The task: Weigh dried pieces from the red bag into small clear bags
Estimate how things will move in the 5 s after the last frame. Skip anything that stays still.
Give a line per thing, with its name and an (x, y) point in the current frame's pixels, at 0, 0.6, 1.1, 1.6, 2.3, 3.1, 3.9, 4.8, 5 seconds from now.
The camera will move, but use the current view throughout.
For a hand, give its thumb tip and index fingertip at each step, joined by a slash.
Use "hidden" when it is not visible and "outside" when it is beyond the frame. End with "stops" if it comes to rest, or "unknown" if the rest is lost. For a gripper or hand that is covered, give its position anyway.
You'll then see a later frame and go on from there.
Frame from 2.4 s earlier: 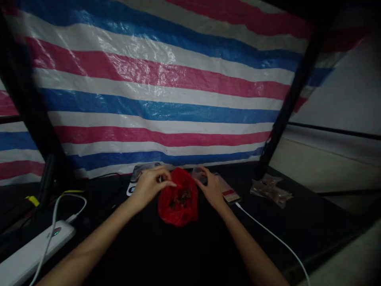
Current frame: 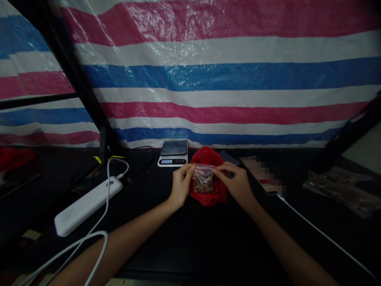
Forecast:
small clear zip bag: (204, 180) (205, 185) (206, 187) (207, 190) (204, 193) (364, 182) hidden hidden hidden
small clear zip bag: hidden hidden hidden hidden hidden hidden (223, 157) (184, 152) (186, 153)
left hand: (195, 167)/(199, 169) (200, 172)/(202, 174) (200, 173)/(202, 176) (203, 177)/(205, 178) (206, 180)/(207, 183) (179, 155)/(176, 158) (174, 153)/(181, 160) (187, 165)/(191, 164) (188, 166)/(189, 167)
right hand: (214, 170)/(213, 172) (211, 172)/(211, 173) (211, 172)/(210, 174) (208, 176)/(207, 175) (209, 178)/(208, 178) outside (232, 159)/(231, 161) (193, 163)/(190, 159) (195, 162)/(192, 160)

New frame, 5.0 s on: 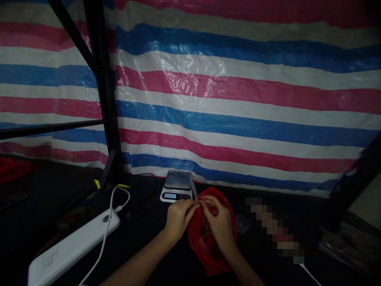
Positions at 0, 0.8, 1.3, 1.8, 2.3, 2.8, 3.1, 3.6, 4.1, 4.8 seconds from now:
small clear zip bag: (194, 191) (187, 197) (192, 198) (191, 196) (191, 194) (191, 195) (190, 196) (195, 207) (195, 213) (195, 205)
right hand: (204, 203)/(201, 200) (202, 210)/(196, 205) (203, 212)/(198, 210) (202, 211)/(198, 208) (202, 212)/(198, 208) (201, 210)/(198, 205) (199, 213)/(196, 206) (201, 211)/(198, 204) (202, 210)/(198, 206) (204, 210)/(201, 209)

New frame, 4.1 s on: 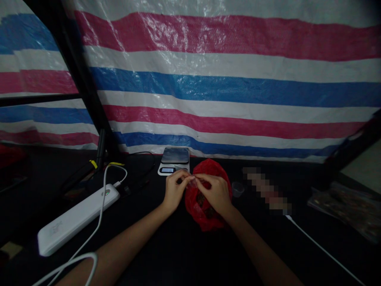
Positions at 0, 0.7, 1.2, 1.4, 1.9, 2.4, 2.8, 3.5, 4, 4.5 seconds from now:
small clear zip bag: (191, 183) (190, 176) (184, 170) (184, 170) (182, 170) (189, 168) (194, 174) (195, 165) (185, 167) (195, 182)
left hand: (194, 176)/(192, 180) (196, 178)/(196, 181) (194, 179)/(196, 181) (193, 179)/(196, 180) (194, 179)/(196, 181) (195, 181)/(195, 182) (195, 186)/(193, 190) (189, 183)/(189, 187) (201, 190)/(206, 172) (199, 193)/(199, 171)
right hand: (197, 180)/(193, 177) (199, 180)/(197, 179) (198, 180)/(197, 180) (199, 180)/(197, 179) (200, 180)/(197, 177) (200, 179)/(198, 180) (205, 177)/(204, 178) (203, 176)/(202, 175) (205, 179)/(200, 179) (202, 178)/(199, 170)

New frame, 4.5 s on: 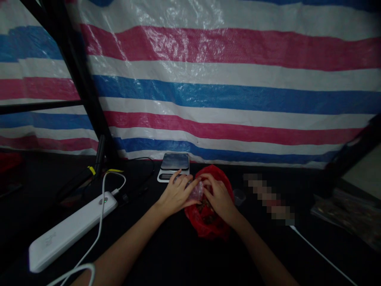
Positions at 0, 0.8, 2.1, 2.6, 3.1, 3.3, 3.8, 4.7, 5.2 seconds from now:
red plastic bag of dried pieces: (208, 204) (208, 204) (208, 204) (208, 204) (206, 204) (207, 201) (205, 198) (205, 205) (201, 201)
small clear plastic cup: (239, 197) (239, 197) (239, 197) (240, 188) (218, 197) (219, 197) (217, 200) (209, 193) (206, 190)
small clear zip bag: (195, 190) (195, 184) (177, 158) (170, 159) stops
left hand: (200, 201)/(200, 178) (198, 193)/(197, 177) (184, 163)/(181, 155) (223, 261)/(224, 229) (201, 235)/(206, 220) (196, 222)/(201, 206) (211, 245)/(217, 222) (207, 237)/(216, 232) (207, 241)/(221, 221)
right hand: (203, 186)/(200, 177) (197, 187)/(199, 189) (238, 194)/(239, 181) (238, 193)/(237, 178) (224, 198)/(213, 193) (226, 199)/(213, 194) (225, 203)/(212, 194) (224, 198)/(214, 191) (209, 192)/(203, 183)

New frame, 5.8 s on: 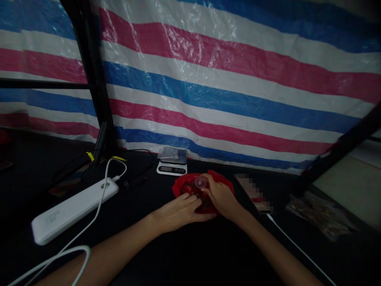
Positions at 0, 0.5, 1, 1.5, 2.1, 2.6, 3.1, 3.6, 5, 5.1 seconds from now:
red plastic bag of dried pieces: (202, 191) (204, 195) (204, 196) (211, 191) (208, 192) (208, 194) (209, 195) (209, 194) (204, 193) (204, 193)
small clear plastic cup: (201, 183) (209, 195) (209, 198) (212, 199) (212, 195) (217, 194) (214, 194) (217, 193) (222, 186) (221, 184)
left hand: (197, 210)/(217, 213) (200, 220)/(187, 212) (188, 197)/(180, 196) (196, 179)/(195, 172) (193, 182)/(191, 176) (186, 185)/(186, 181) (198, 189)/(197, 185) (200, 188)/(197, 179) (178, 160)/(178, 147) (179, 159)/(179, 149)
right hand: (203, 187)/(201, 178) (220, 194)/(209, 190) (215, 202)/(208, 195) (213, 205)/(208, 195) (210, 201)/(207, 190) (218, 198)/(215, 188) (214, 199)/(213, 189) (214, 195)/(211, 188) (221, 190)/(217, 179) (220, 189)/(217, 179)

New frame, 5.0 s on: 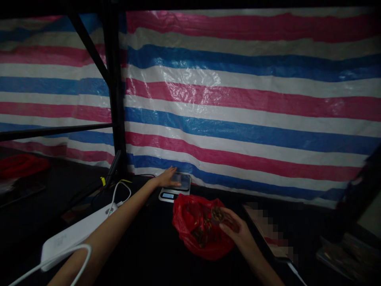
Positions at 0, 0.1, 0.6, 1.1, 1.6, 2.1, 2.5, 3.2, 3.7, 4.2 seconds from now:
small clear plastic cup: (223, 217) (221, 214) (223, 214) (211, 175) (195, 175) (192, 175) (211, 200) (214, 234) (220, 228) (218, 225)
small clear zip bag: (176, 179) (177, 177) (176, 180) (183, 184) (183, 185) (183, 186) (177, 174) (174, 178) stops
left hand: (180, 186)/(181, 172) (181, 185)/(182, 174) (178, 187)/(181, 176) (185, 178)/(193, 175) (186, 179)/(192, 182) (187, 180)/(192, 182) (185, 176)/(186, 166) (212, 211)/(215, 197) (209, 204)/(210, 208) (208, 196)/(211, 201)
right hand: (220, 221)/(218, 209) (220, 221)/(218, 208) (219, 218)/(218, 209) (208, 180)/(209, 171) (195, 179)/(193, 171) (197, 176)/(189, 172) (215, 205)/(208, 195) (216, 241)/(213, 227) (222, 231)/(223, 222) (220, 231)/(218, 219)

